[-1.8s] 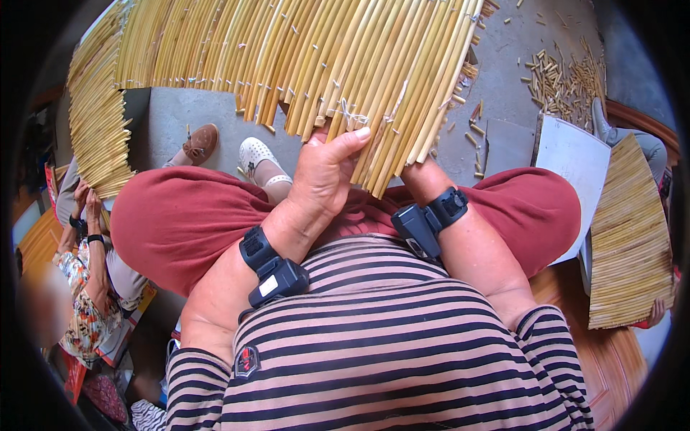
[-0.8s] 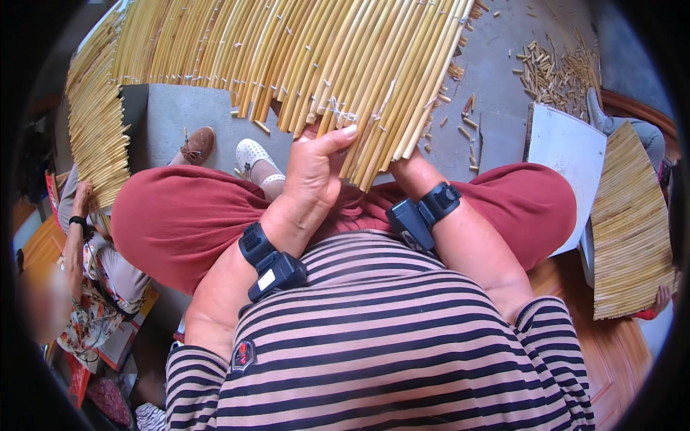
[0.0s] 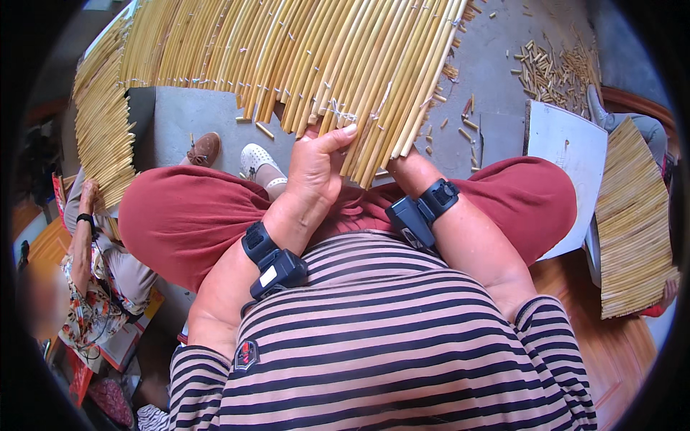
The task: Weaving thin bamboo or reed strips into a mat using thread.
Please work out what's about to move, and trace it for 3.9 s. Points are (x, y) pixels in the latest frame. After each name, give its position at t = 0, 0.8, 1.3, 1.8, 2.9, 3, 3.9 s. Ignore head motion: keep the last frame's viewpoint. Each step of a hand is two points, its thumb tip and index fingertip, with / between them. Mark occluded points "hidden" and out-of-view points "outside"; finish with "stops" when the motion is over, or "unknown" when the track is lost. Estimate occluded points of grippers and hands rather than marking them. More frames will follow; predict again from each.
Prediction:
woven reed mat with uneven edges: (313, 52) (311, 44) (307, 44) (306, 45) (305, 39) stops
left hand: (350, 122)/(344, 98) (350, 122)/(348, 99) (351, 121)/(348, 98) (352, 121)/(345, 97) (330, 131)/(324, 132) (320, 154)/(314, 158) (303, 78)/(292, 80)

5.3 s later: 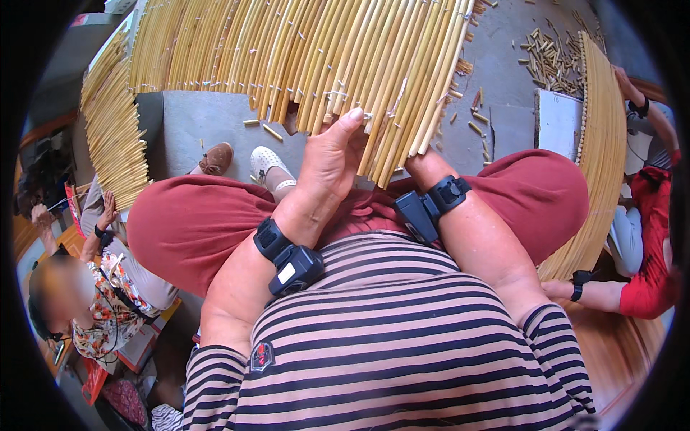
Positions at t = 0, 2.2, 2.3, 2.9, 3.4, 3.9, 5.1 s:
woven reed mat with uneven edges: (315, 54) outside outside outside outside outside outside
left hand: (359, 111)/(361, 96) (321, 98)/(334, 90) (322, 98)/(337, 90) (333, 99)/(347, 98) (328, 106)/(341, 98) (327, 106)/(345, 100) (321, 102)/(341, 96)
right hand: (381, 115)/(371, 109) (615, 232)/(611, 187) unknown

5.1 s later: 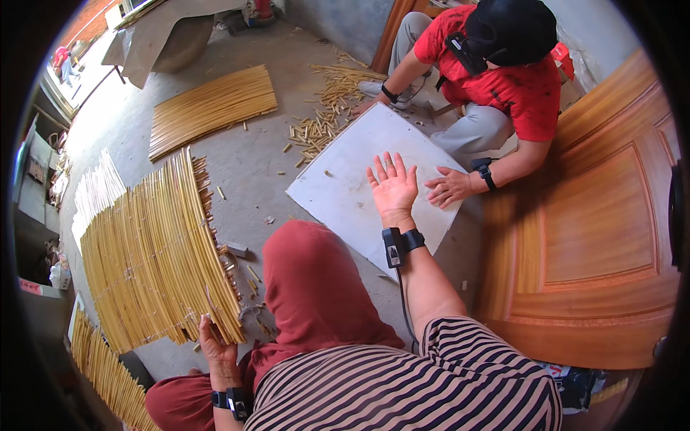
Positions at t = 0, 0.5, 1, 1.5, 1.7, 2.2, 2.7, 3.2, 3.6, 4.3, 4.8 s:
woven reed mat with uneven edges: (156, 259) (156, 260) (161, 296) stops
blue-handled scissors: hidden hidden (392, 135) (422, 127) (405, 142) (323, 167) (279, 254) (269, 316) (257, 319) (250, 322) (248, 322)
left hand: (203, 314)/(211, 303) (202, 314)/(209, 304) (207, 346)/(221, 346) (176, 367)/(185, 368) (181, 348)/(181, 342) (211, 322)/(206, 321) (207, 312)/(204, 310) (212, 315)/(204, 310) (209, 312)/(207, 312) (213, 312)/(209, 313) (212, 317)/(209, 318)
right hand: (417, 162)/(396, 150) (415, 155)/(394, 144) (395, 145)/(403, 142) (425, 152)/(422, 141) (415, 157)/(414, 149) (338, 198)/(334, 187) (287, 277)/(281, 262) (276, 332)/(281, 324) (261, 316)/(268, 327) (249, 312)/(248, 333) (253, 310)/(253, 333)

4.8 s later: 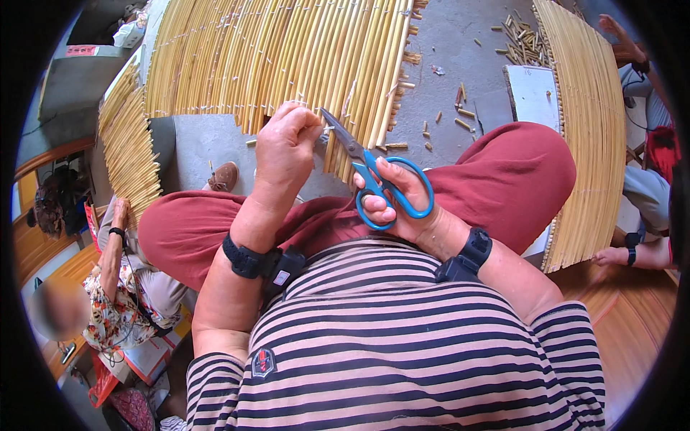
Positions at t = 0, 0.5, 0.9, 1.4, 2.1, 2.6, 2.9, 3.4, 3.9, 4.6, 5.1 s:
woven reed mat with uneven edges: (282, 62) (282, 62) (282, 62) (282, 62) (282, 62) (282, 62) (282, 62) (282, 62) (270, 43) hidden hidden
blue-handled scissors: (369, 164) (437, 151) (372, 113) (368, 101) (406, 65) (512, 156) (535, 161) (545, 197) stops
left hand: (317, 125)/(311, 124) (250, 139)/(248, 124) (302, 99)/(297, 93) (296, 100)/(296, 99) (240, 96)/(248, 97) (255, 203)/(256, 175) (261, 196)/(257, 175) (324, 133)/(344, 128) (305, 153)/(296, 109) unknown
right hand: (386, 155)/(364, 181) (432, 161)/(419, 140) (403, 130)/(404, 103) (399, 111)/(390, 88) (437, 89)/(436, 61) (516, 171)/(521, 163) (533, 172)/(543, 159) (433, 75)/(465, 43) (370, 74)/(361, 70) (278, 158)/(274, 145) (241, 163)/(232, 132)

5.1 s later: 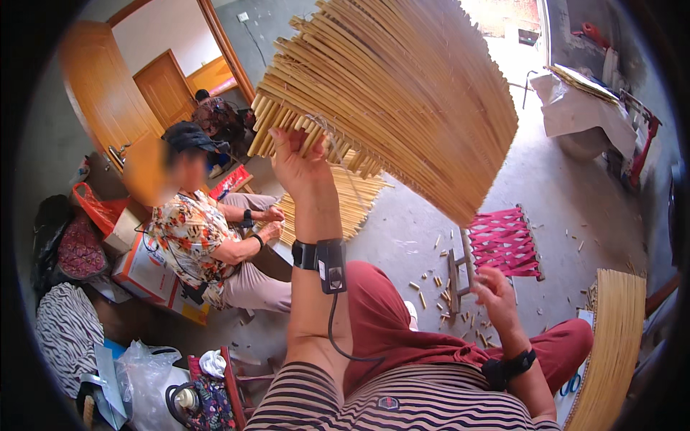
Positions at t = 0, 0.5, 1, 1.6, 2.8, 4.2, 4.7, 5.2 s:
woven reed mat with uneven edges: (394, 102) (485, 227) (503, 245) (498, 253) (498, 260) (499, 262) (495, 254) (488, 218)
left hand: (273, 128)/(288, 124) (400, 232)/(411, 232) (429, 294)/(425, 293) (449, 274)/(453, 273) (464, 287)/(465, 283) (463, 285)/(465, 278) (461, 272)/(462, 264) (446, 245)/(447, 236)
right hand: (478, 285)/(481, 270) (529, 293)/(522, 295) (550, 286)/(549, 290) (467, 287)/(471, 281) (476, 292)/(480, 293) (478, 286)/(479, 294) (473, 271)/(474, 281) (458, 256)/(462, 266)

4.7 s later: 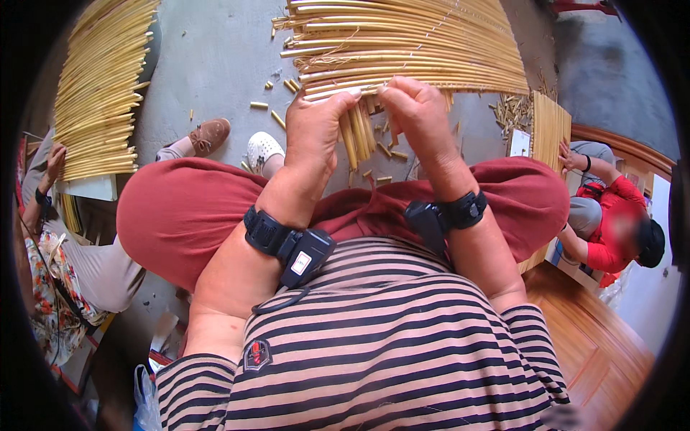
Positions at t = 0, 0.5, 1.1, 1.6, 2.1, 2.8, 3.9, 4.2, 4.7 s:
woven reed mat with uneven edges: (399, 45) outside (520, 18) (439, 77) (438, 93) (436, 100) (453, 97) (454, 104) (439, 87)
left hand: (353, 91)/(350, 74) (325, 64)/(320, 38) (403, 111)/(428, 88) (335, 159)/(332, 119) (383, 98)/(378, 118) (373, 122)/(380, 121) (369, 131)/(387, 129) (367, 132)/(381, 130) (331, 120)/(313, 110)
right hand: (380, 90)/(382, 103) (364, 87)/(377, 106) (373, 137)/(377, 107) (383, 161)/(383, 142) (362, 168)/(360, 153) (374, 160)/(369, 158) (413, 150)/(411, 137) (413, 150)/(410, 136) (412, 141)/(412, 121)

